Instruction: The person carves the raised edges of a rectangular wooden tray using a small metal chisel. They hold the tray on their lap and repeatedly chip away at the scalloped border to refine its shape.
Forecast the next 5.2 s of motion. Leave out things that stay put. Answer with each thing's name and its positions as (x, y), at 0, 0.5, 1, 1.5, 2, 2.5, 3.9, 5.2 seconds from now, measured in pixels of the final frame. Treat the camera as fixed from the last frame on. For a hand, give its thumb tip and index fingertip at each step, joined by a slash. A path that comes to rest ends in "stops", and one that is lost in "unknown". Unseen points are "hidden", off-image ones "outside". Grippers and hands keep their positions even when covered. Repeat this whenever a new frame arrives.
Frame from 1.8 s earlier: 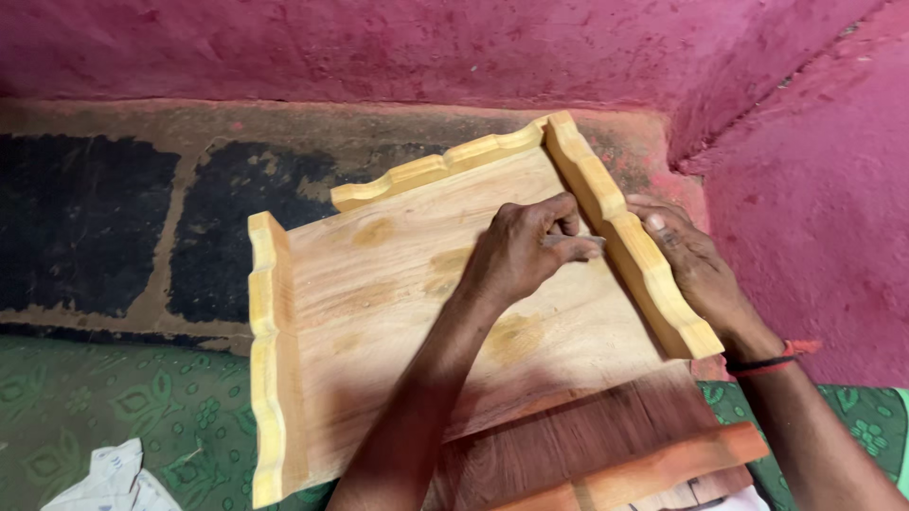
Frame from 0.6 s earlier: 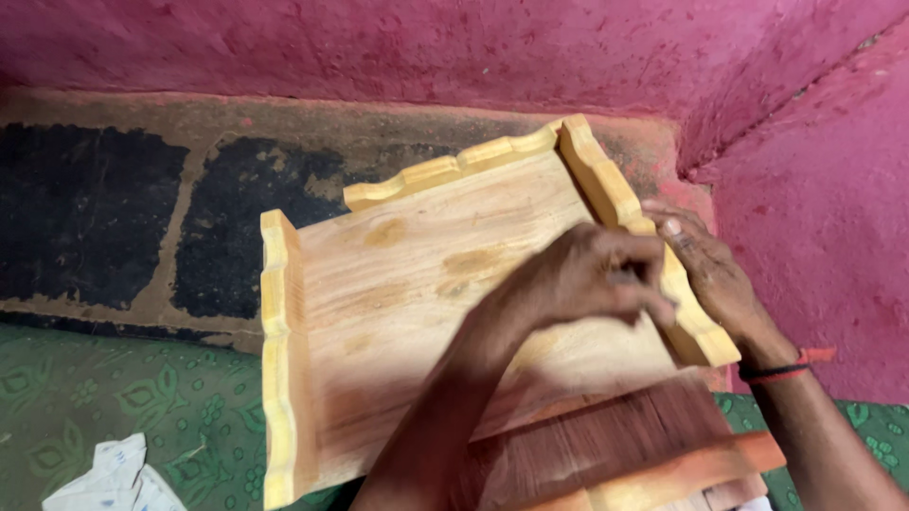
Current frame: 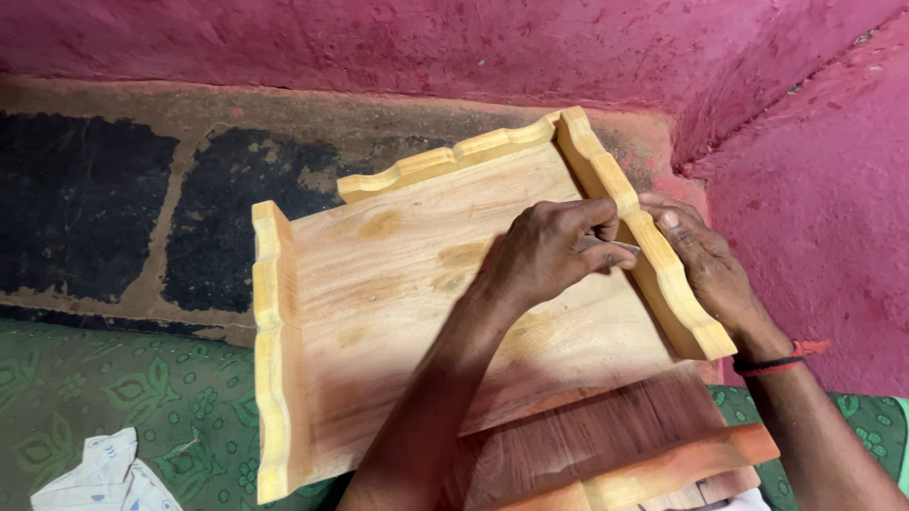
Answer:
folded sandpaper strip: (608, 244) (641, 287) (609, 236) (624, 272) (629, 267) (614, 237) (617, 242) (629, 258)
left hand: (649, 275)/(620, 266) (658, 295)/(631, 282) (646, 264)/(623, 259) (644, 281)/(612, 270) (651, 286)/(621, 274) (645, 257)/(618, 249) (649, 263)/(624, 261) (662, 269)/(631, 253)
right hand: (671, 221)/(641, 210) (666, 218)/(638, 204) (671, 220)/(640, 208) (671, 215)/(642, 204) (665, 222)/(638, 207) (670, 216)/(638, 205) (673, 218)/(639, 206) (711, 205)/(669, 206)

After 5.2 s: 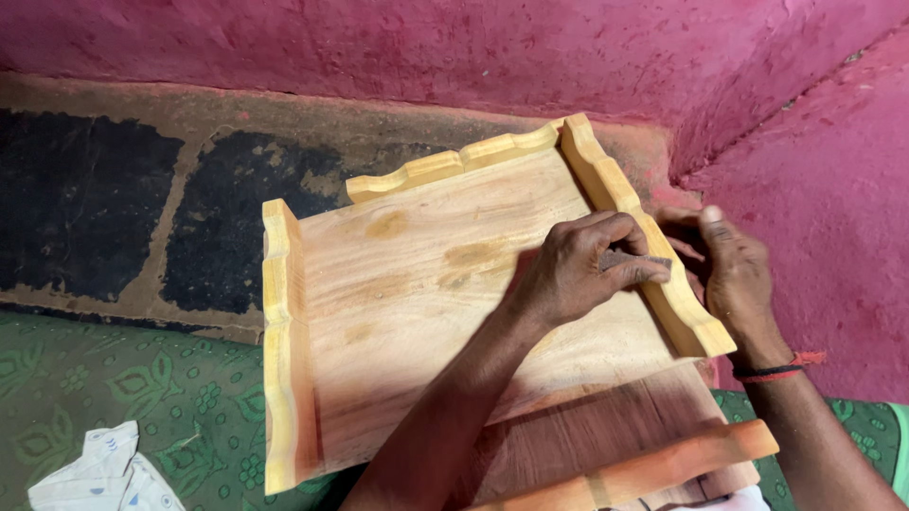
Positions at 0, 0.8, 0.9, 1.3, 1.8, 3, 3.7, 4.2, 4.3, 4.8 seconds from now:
folded sandpaper strip: (635, 261) (721, 244) (728, 246) (743, 270) (743, 327) (744, 342) (733, 328) (737, 327) (717, 299) (735, 320)
wooden tray with scalloped edges: (476, 314) (497, 320) (493, 316) (514, 303) (516, 308) (508, 312) (512, 306) stops
left hand: (666, 272)/(637, 257) (691, 302)/(695, 252) (693, 312)/(701, 273) (710, 333)/(717, 286) (689, 343)/(693, 246) (686, 330)/(689, 240) (691, 329)/(689, 240) (685, 334)/(685, 246) (685, 333)/(683, 247) (694, 333)/(690, 243)
right hand: (714, 214)/(674, 215) (759, 248)/(739, 231) (763, 254)/(744, 242) (792, 276)/(772, 272) (724, 334)/(708, 299) (745, 342)/(715, 309) (738, 336)/(707, 302) (739, 337)/(707, 302) (740, 324)/(706, 297) (732, 331)/(696, 300)

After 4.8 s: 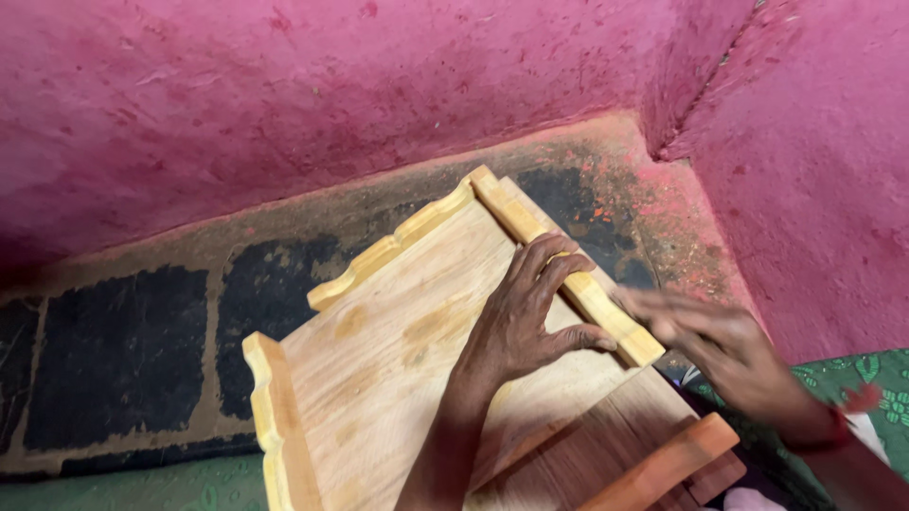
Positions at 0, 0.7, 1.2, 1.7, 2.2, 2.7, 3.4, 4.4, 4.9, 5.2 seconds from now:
folded sandpaper strip: (653, 315) (633, 289) (643, 303) (624, 279) (638, 307) (649, 308) (650, 315) (612, 283) (620, 297) (610, 281)
right hand: (651, 328)/(617, 305) (643, 308)/(615, 280) (642, 303)/(614, 282) (639, 308)/(613, 280) (645, 318)/(617, 293) (647, 311)/(619, 286) (651, 316)/(620, 289) (632, 318)/(604, 292) (636, 315)/(606, 281) (624, 302)/(597, 276)

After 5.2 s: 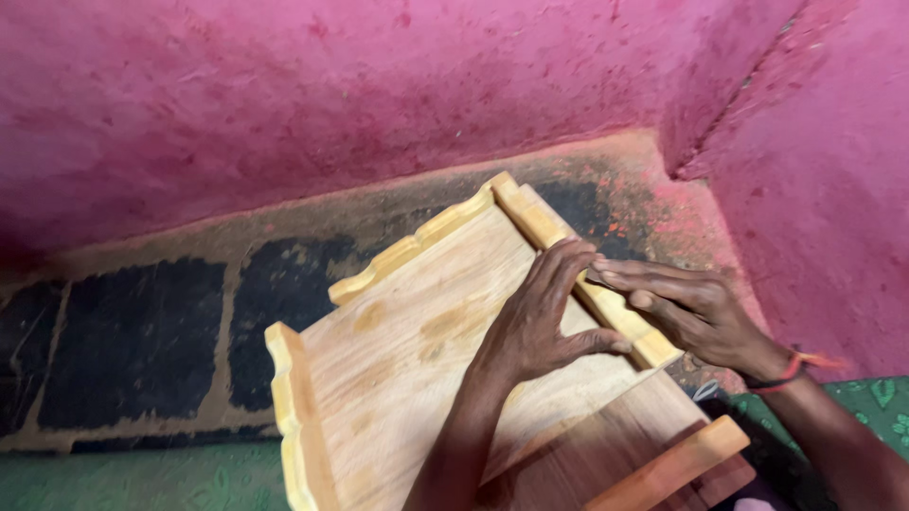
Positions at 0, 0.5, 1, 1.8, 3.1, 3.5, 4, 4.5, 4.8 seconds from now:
folded sandpaper strip: (625, 287) (655, 291) (662, 321) (676, 328) (660, 336) (674, 342) (644, 343) stops
wooden tray with scalloped edges: (469, 370) (467, 368) (470, 369) (460, 375) (448, 385) (449, 378) stops
left hand: (628, 348)/(596, 256) (629, 349)/(595, 254) (627, 349)/(595, 257) (621, 349)/(588, 260) (615, 343)/(584, 252) (611, 341)/(586, 254) stops
right hand: (637, 308)/(612, 282) (670, 302)/(644, 272) (673, 335)/(643, 302) (697, 346)/(665, 318) (698, 342)/(655, 334) (699, 356)/(649, 335) (693, 347)/(646, 328) (685, 362)/(642, 339) (682, 352)/(641, 336)

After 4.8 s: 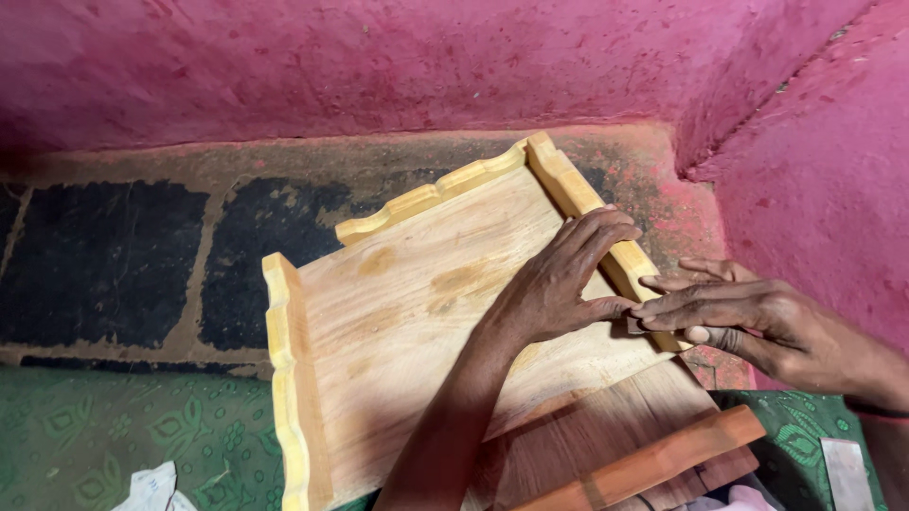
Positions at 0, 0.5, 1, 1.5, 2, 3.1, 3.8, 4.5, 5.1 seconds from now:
folded sandpaper strip: (665, 328) (680, 323) (745, 289) (713, 319) (711, 322) (718, 332) (727, 316) (712, 323) (697, 335)
right hand: (710, 343)/(667, 322) (730, 325)/(686, 326) (774, 299)/(749, 273) (755, 327)/(714, 308) (734, 332)/(728, 324) (712, 347)/(711, 333) (713, 342)/(702, 327) (715, 348)/(698, 334) (700, 351)/(679, 315)

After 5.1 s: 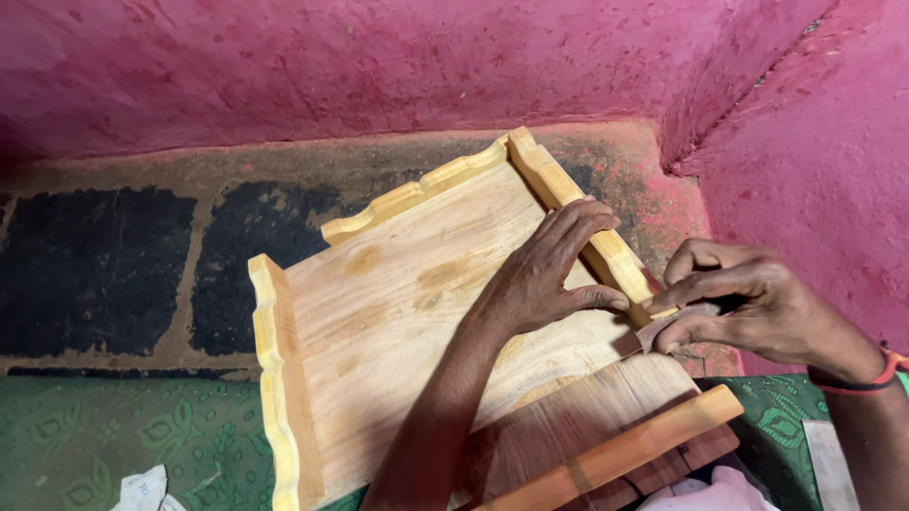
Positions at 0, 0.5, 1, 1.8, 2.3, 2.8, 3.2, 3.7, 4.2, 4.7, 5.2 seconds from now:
folded sandpaper strip: (677, 322) (745, 303) (727, 294) (741, 312) (692, 321) (695, 309) (695, 312) (712, 293) (683, 315) (728, 299) (742, 316)
right hand: (681, 338)/(660, 303) (717, 318)/(714, 298) (719, 308)/(726, 295) (730, 328)/(737, 315) (702, 339)/(709, 323) (691, 319)/(703, 316) (689, 324)/(713, 321) (697, 297)/(723, 291) (688, 325)/(714, 311) (742, 286)/(737, 291) (735, 333)/(720, 305)

